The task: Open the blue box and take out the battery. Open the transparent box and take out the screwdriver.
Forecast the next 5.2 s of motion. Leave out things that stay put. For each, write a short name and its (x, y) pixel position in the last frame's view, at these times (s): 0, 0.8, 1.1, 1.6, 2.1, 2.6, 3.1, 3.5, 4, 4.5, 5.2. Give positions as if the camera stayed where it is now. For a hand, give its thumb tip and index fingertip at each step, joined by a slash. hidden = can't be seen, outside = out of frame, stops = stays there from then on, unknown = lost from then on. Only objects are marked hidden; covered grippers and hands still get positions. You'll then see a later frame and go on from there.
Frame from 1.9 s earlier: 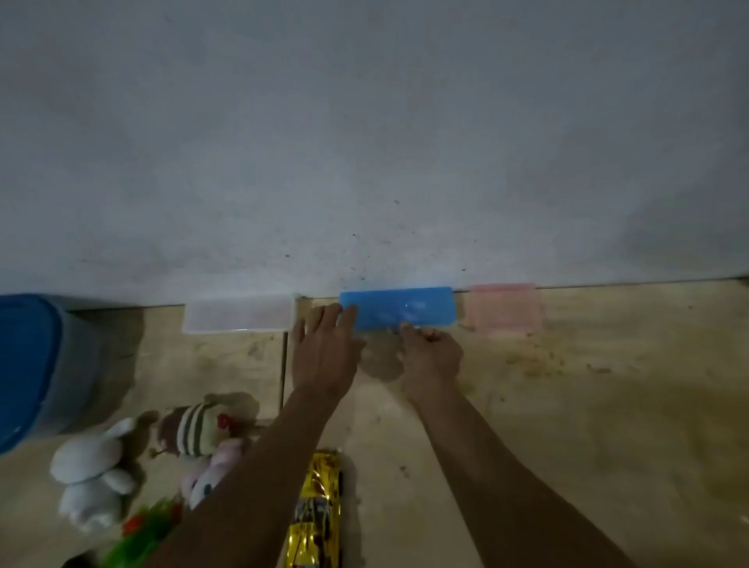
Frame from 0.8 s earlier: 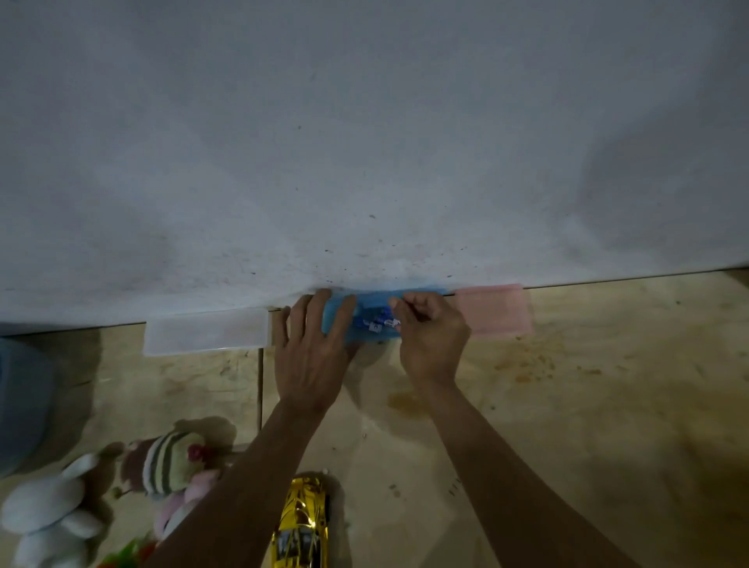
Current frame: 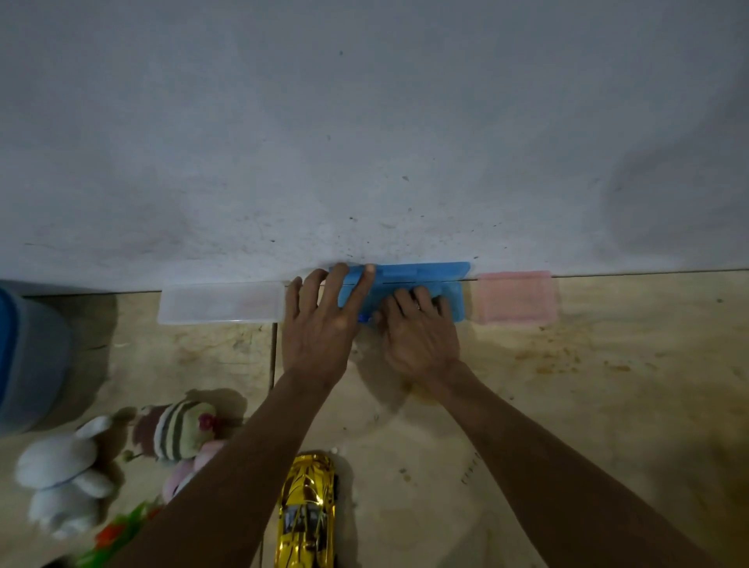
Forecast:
transparent plastic box: (221, 303) (221, 303) (221, 303) (221, 303) (221, 303) (221, 303) (221, 303) (221, 303) (221, 303) (202, 329) (211, 318)
left hand: (346, 319)/(358, 264) (352, 324)/(360, 265) (355, 325)/(361, 265) (356, 325)/(362, 266) (359, 329)/(357, 284) (361, 327)/(355, 300) (281, 348)/(273, 310) (182, 333)/(171, 295) (193, 329)/(180, 298) (191, 359)/(167, 297) (184, 349)/(155, 272)
right hand: (382, 314)/(394, 312) (399, 356)/(415, 367) (396, 373)/(392, 352) (394, 375)/(394, 356) (436, 316)/(440, 280) (441, 330)/(435, 305) (341, 353)/(342, 337) (205, 323)/(208, 338) (208, 316)/(204, 329) (193, 304)/(193, 323) (219, 326)/(222, 329)

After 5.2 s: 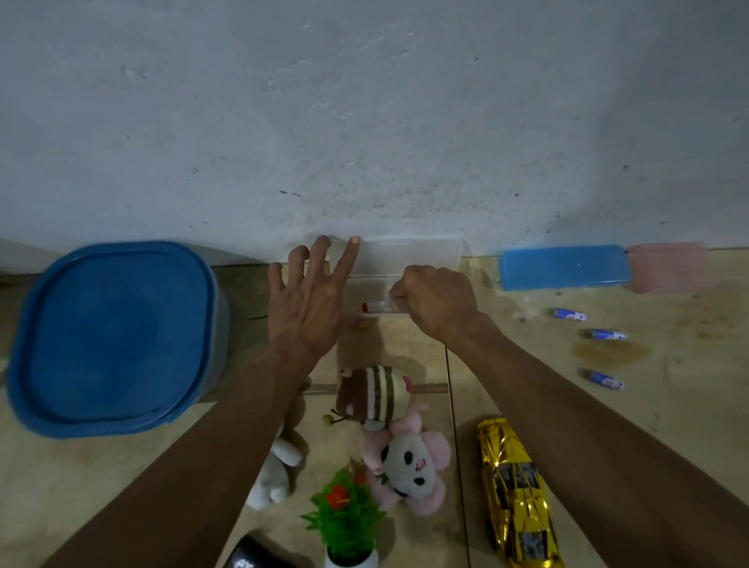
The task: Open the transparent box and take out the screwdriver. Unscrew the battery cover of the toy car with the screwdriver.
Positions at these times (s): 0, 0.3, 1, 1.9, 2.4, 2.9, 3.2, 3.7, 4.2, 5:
red and clear screwdriver: (384, 307) (382, 291) (696, 416) outside outside hidden hidden hidden hidden hidden
gold toy car: (517, 494) (517, 494) (517, 494) outside outside outside outside outside outside outside
left hand: (363, 315)/(348, 235) (360, 316)/(347, 237) (540, 431)/(500, 367) outside/(598, 514) outside outside outside outside outside outside
right hand: (397, 292)/(394, 297) (395, 283)/(392, 282) (675, 402)/(710, 393) outside outside unknown

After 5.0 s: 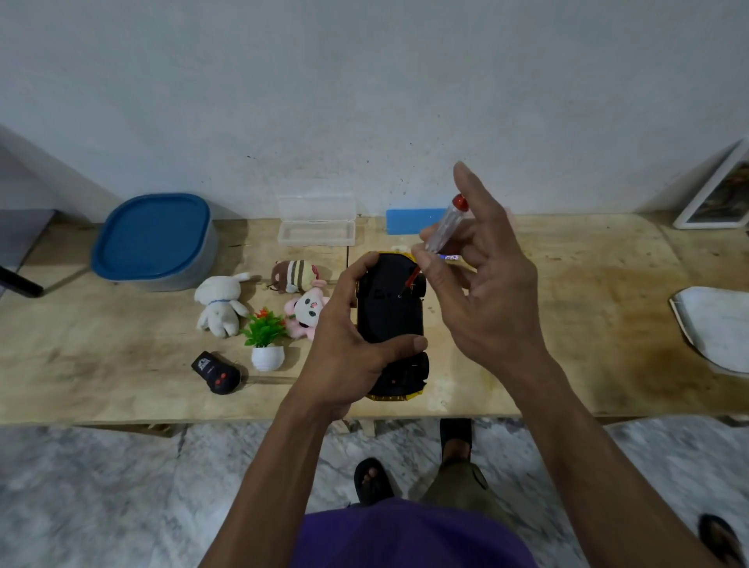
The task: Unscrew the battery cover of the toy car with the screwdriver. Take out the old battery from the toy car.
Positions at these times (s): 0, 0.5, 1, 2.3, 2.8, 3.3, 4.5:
red and clear screwdriver: (434, 244) (428, 243) (425, 241) (404, 291) (431, 286) (482, 266) (479, 298)
gold toy car: (392, 324) (393, 325) (390, 328) (379, 326) (387, 322) (388, 298) (388, 299)
black battery cover: (392, 320) (393, 319) (389, 322) (373, 320) (386, 314) (453, 283) (446, 310)
left hand: (425, 342)/(385, 258) (428, 341)/(388, 258) (423, 344)/(385, 261) (398, 360)/(365, 263) (406, 352)/(377, 266) (409, 314)/(375, 253) (408, 313)/(376, 259)
right hand: (425, 247)/(465, 171) (422, 237)/(450, 174) (422, 230)/(442, 175) (379, 302)/(367, 287) (400, 294)/(398, 291) (462, 272)/(462, 272) (479, 304)/(480, 299)

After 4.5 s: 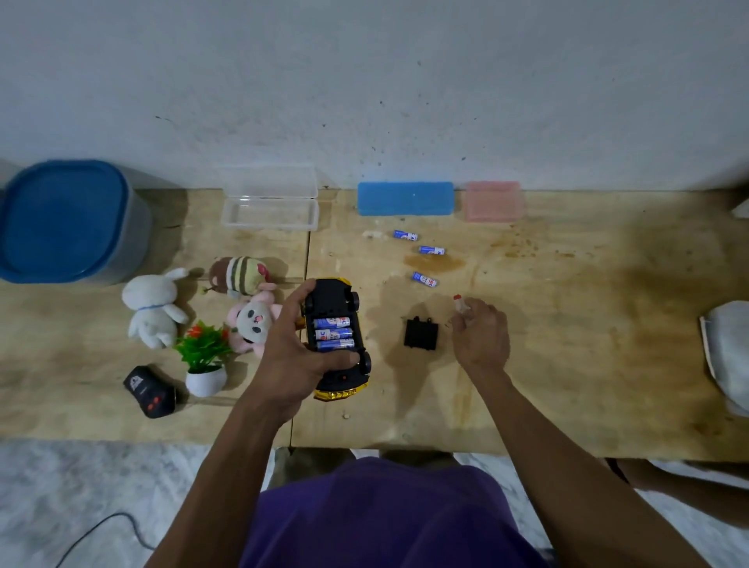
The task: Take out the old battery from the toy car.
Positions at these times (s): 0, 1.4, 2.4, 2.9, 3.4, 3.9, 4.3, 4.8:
gold toy car: (336, 338) (369, 340) (376, 349) (376, 342) (362, 333) (360, 324) (358, 329) (358, 336)
blue and white battery: (331, 322) (367, 328) hidden hidden hidden hidden (421, 340) (409, 338)
blue and white battery: (334, 334) (368, 343) (362, 344) (359, 345) hidden hidden hidden hidden
blue and white battery: (336, 344) (371, 356) hidden hidden (360, 347) (360, 339) (358, 341) (354, 346)
left hand: (355, 367)/(321, 286) (393, 379)/(356, 288) (395, 402)/(365, 291) (390, 397)/(362, 289) (381, 385)/(340, 280) (386, 374)/(340, 274) (378, 374)/(335, 281) (375, 379)/(338, 287)
right hand: (462, 318)/(464, 309) (393, 320)/(387, 322) (360, 347)/(365, 351) (352, 347)/(356, 346) (390, 310)/(385, 331) (388, 334)/(377, 338) (390, 327)/(379, 334) (360, 330)/(370, 324)

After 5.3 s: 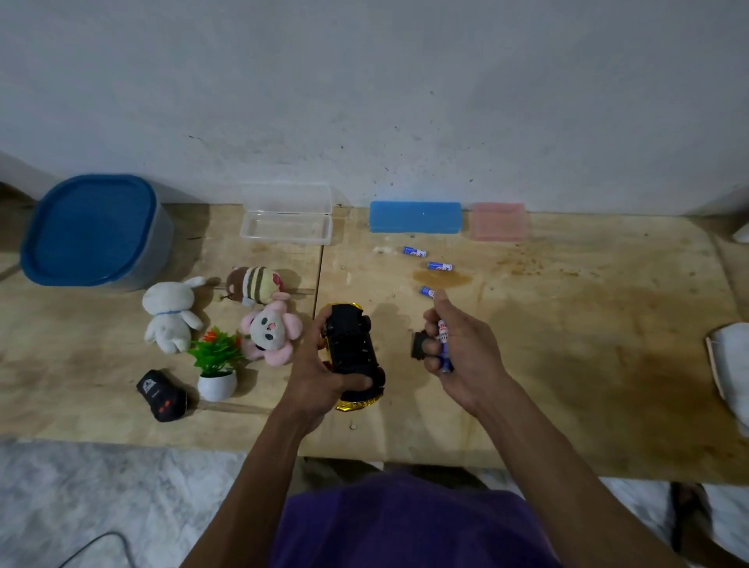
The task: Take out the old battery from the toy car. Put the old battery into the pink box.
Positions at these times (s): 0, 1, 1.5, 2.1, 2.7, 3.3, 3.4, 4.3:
pink plastic box: (499, 221) (499, 221) (499, 221) (499, 221) (504, 219) (513, 208) (512, 206) (511, 216)
gold toy car: (353, 356) (352, 343) (351, 343) (347, 325) stops
blue and white battery: (445, 361) hidden hidden hidden (504, 275) (521, 244) (524, 231) (495, 214)
blue and white battery: (445, 349) hidden hidden hidden hidden hidden (535, 223) hidden
blue and white battery: (442, 331) hidden hidden hidden hidden hidden (534, 211) hidden
left hand: (367, 393)/(342, 314) (356, 376)/(341, 300) (361, 366)/(338, 298) (459, 255)/(456, 232) (491, 242)/(477, 220) (489, 232)/(485, 190) (491, 232)/(489, 187) (490, 229)/(487, 203)
right hand: (435, 292)/(425, 320) (423, 316)/(416, 342) (417, 312)/(409, 335) (506, 244)/(500, 256) (512, 230)/(512, 245) (526, 197)/(525, 202) (530, 191)/(528, 192) (531, 217)/(532, 203)

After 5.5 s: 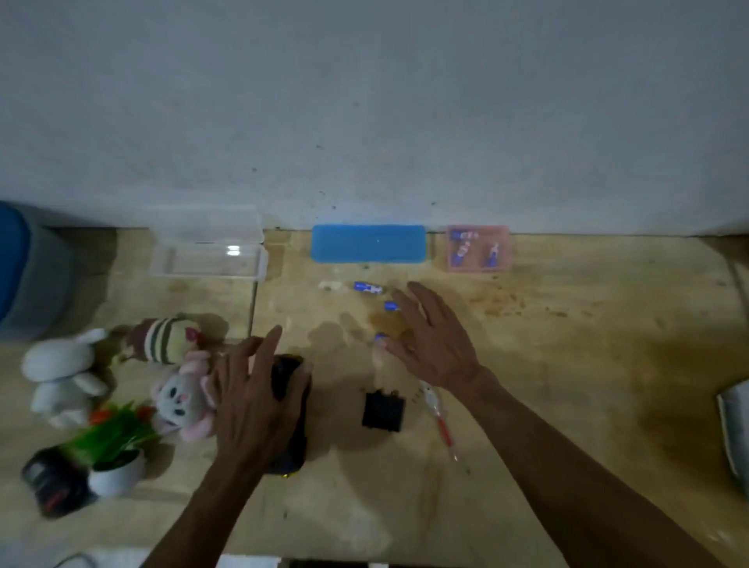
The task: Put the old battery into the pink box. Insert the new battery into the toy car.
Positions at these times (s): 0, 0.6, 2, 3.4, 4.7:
gold toy car: (287, 413) (289, 412) (253, 432) outside outside
blue and white battery: (369, 287) (356, 318) (324, 360) (142, 541) outside
blue and white battery: (393, 306) hidden (373, 370) (224, 538) outside
blue and white battery: (383, 340) hidden (374, 384) hidden hidden
left hand: (303, 366)/(273, 332) (307, 415)/(256, 368) (278, 451)/(221, 367) outside/(79, 536) outside
right hand: (384, 332)/(398, 291) (333, 322)/(348, 308) (317, 376)/(321, 373) (114, 567)/outside outside

